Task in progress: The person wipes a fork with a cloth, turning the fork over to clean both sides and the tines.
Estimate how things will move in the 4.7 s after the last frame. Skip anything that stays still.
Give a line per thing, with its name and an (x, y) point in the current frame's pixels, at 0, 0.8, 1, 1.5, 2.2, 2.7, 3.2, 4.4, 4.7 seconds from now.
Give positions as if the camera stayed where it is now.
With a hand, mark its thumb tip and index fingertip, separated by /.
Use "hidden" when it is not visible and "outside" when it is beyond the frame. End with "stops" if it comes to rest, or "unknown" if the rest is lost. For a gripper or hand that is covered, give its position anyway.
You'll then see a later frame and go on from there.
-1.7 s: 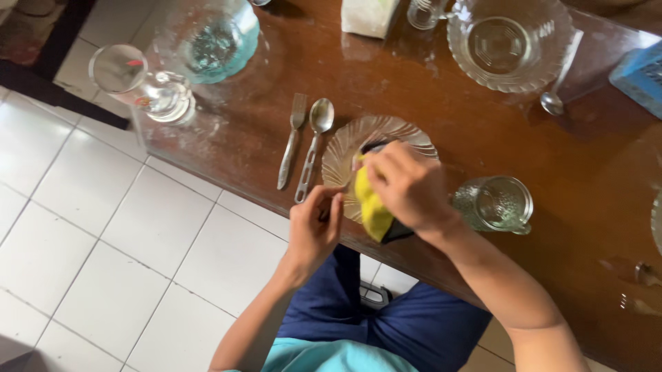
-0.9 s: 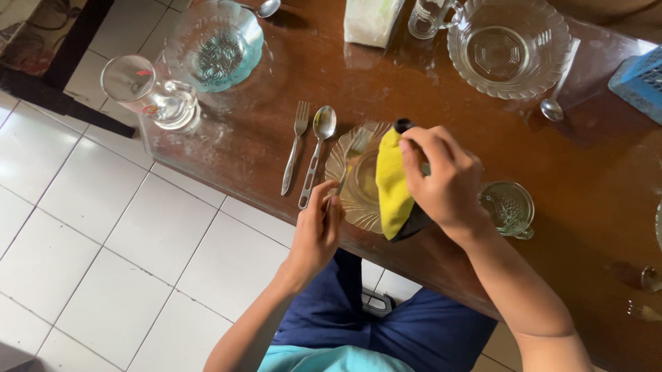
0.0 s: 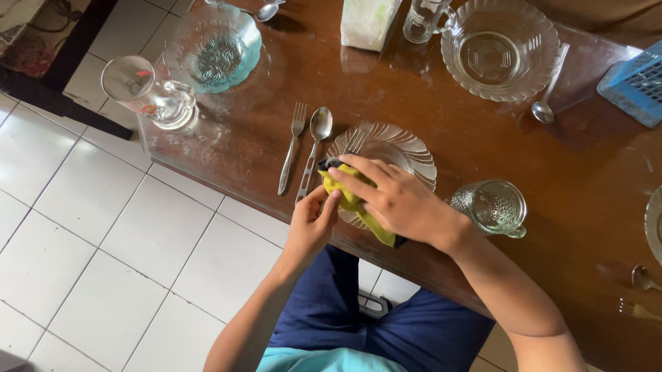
metal fork: (328, 196) (338, 198) (331, 200) (332, 203) (332, 185) (343, 178) (343, 175) (342, 202) (348, 202)
yellow and grey cloth: (354, 191) (361, 172) (351, 175) (352, 173) (366, 167) (367, 179) (357, 182) (363, 183) (362, 187)
left hand: (338, 192)/(346, 196) (342, 198)/(346, 182) (338, 197)/(340, 192) (344, 202)/(342, 195) (332, 203)/(331, 182) (340, 200)/(340, 179) (339, 201)/(335, 195) (348, 211)/(343, 194) (351, 209)/(347, 192)
right hand: (360, 204)/(331, 170) (359, 188)/(369, 158) (350, 205)/(354, 171) (350, 201)/(356, 175) (361, 181)/(370, 155) (364, 191)/(360, 165) (349, 201)/(347, 178) (357, 202)/(355, 172) (352, 212)/(348, 186)

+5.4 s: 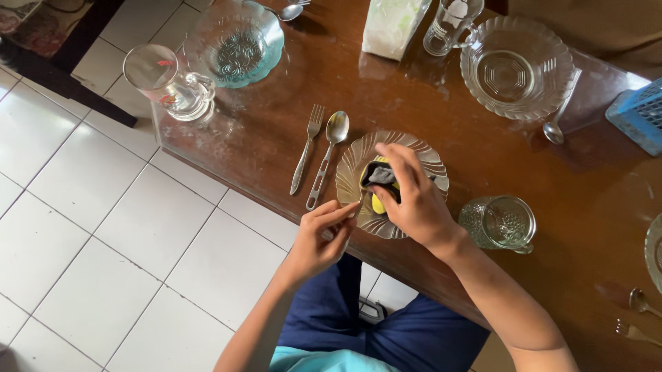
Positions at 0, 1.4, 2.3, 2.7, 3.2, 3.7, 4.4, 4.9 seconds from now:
metal fork: (355, 210) (331, 174) (320, 155) (365, 165) (363, 175) (367, 191) stops
yellow and grey cloth: (381, 182) (377, 192) (380, 179) (372, 181) (372, 180) (391, 155) (384, 163) (401, 158)
left hand: (352, 223)/(359, 203) (355, 194)/(354, 180) (327, 188)/(324, 164) (349, 208)/(357, 186) (352, 212)/(357, 186) (349, 220)/(359, 198) (349, 225)/(359, 206) (343, 211)/(352, 196)
right hand: (370, 189)/(379, 147) (372, 191)/(386, 183) (372, 184)/(394, 162) (361, 195)/(355, 176) (371, 184)/(372, 172) (376, 184)/(361, 172) (381, 181)/(373, 165) (389, 176)/(384, 165)

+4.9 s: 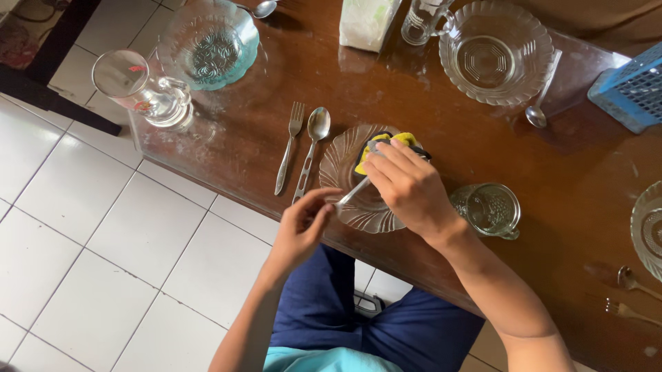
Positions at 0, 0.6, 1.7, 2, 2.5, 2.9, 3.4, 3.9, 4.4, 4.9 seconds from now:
metal fork: (358, 188) (327, 170) (317, 192) (307, 193) (318, 177) (302, 164) (288, 178) (338, 187) (323, 177) (349, 197)
yellow and grey cloth: (385, 153) (386, 168) (358, 203) (356, 200) (348, 195) (340, 194) (344, 195) (362, 218) (360, 194) (372, 191)
left hand: (331, 209)/(340, 194) (289, 177)/(292, 173) (283, 177)/(288, 170) (287, 177)/(293, 171) (320, 177)/(331, 184) (306, 166)/(316, 168) (277, 164)/(292, 159) (333, 200)/(337, 177) (324, 189)/(322, 165) (348, 212)/(352, 190)
right hand: (374, 172)/(368, 161) (398, 150)/(394, 136) (370, 203)/(353, 180) (369, 188)/(371, 189) (363, 195)/(357, 181) (353, 197)/(346, 177) (359, 197)/(351, 181) (351, 202)/(350, 193) (358, 198)/(353, 180) (364, 175)/(378, 173)

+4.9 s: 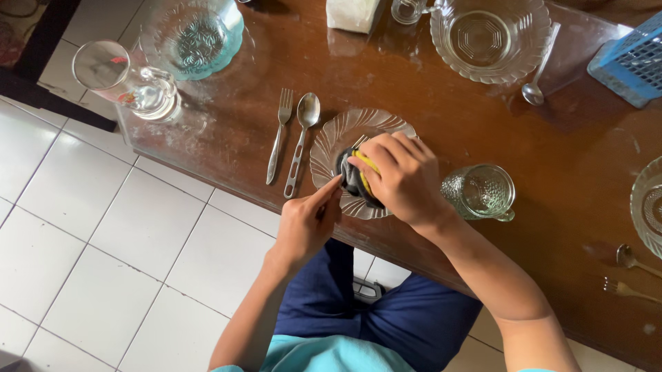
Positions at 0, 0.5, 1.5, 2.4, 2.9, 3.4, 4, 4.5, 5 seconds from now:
metal fork: (337, 182) (336, 181) (326, 163) (320, 177) (323, 176) (316, 175) (314, 182) (300, 176) (290, 168)
yellow and grey cloth: (358, 174) (360, 170) (373, 149) (342, 183) (348, 185) (350, 184) (350, 191) (336, 184) (331, 176)
left hand: (338, 197)/(341, 175) (337, 199)/(340, 174) (324, 183)/(322, 156) (321, 195)/(319, 173) (324, 196)/(321, 172) (306, 186)/(308, 174) (330, 201)/(316, 175) (313, 182)/(301, 169) (317, 185)/(291, 154)
right hand: (350, 157)/(364, 155) (353, 152)/(366, 148) (371, 136)/(381, 132) (328, 176)/(344, 129) (331, 178)/(346, 134) (335, 176)/(352, 143) (331, 185)/(346, 155) (330, 190)/(331, 161) (339, 191)/(334, 170)

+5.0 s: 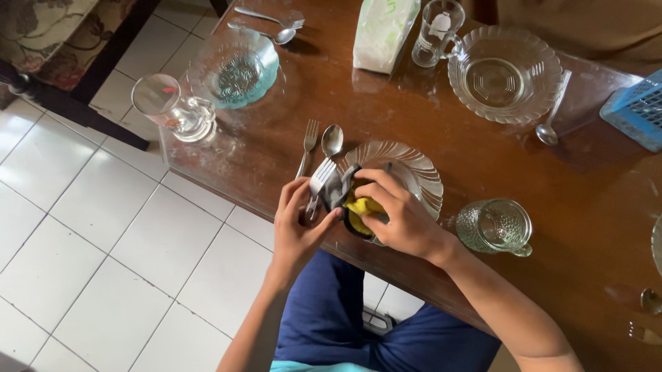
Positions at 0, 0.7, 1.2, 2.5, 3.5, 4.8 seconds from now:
metal fork: (316, 191) (327, 209) (322, 203) (328, 206) stops
yellow and grey cloth: (354, 202) (360, 217) (374, 204) (383, 178) (387, 195) (396, 189)
left hand: (340, 209)/(318, 179) (335, 216)/(335, 216) (329, 209)/(329, 194) (338, 201)/(332, 214) (338, 209)/(335, 209) (337, 210)/(331, 205)
right hand: (361, 216)/(357, 195) (379, 218)/(363, 199) (364, 200)/(372, 191) (373, 191)/(391, 165) (360, 206)/(355, 196) (374, 193)/(367, 182)

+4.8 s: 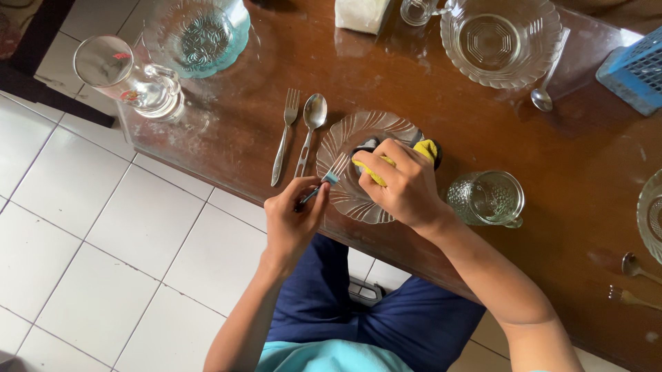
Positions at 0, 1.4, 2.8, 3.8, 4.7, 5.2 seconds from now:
metal fork: (322, 185) (329, 188) (329, 191) (320, 185) (318, 191) (319, 199)
yellow and grey cloth: (389, 161) (383, 169) (381, 171) (367, 171) (358, 165) (357, 174)
left hand: (327, 186)/(319, 181) (333, 190)/(326, 185) (335, 192)/(326, 186) (324, 188)/(321, 175) (326, 183)/(322, 175) (329, 193)/(305, 207)
right hand: (365, 166)/(358, 154) (357, 177)/(362, 148) (357, 179)/(351, 160) (355, 176)/(352, 157) (348, 193)/(345, 173) (341, 198)/(336, 181)

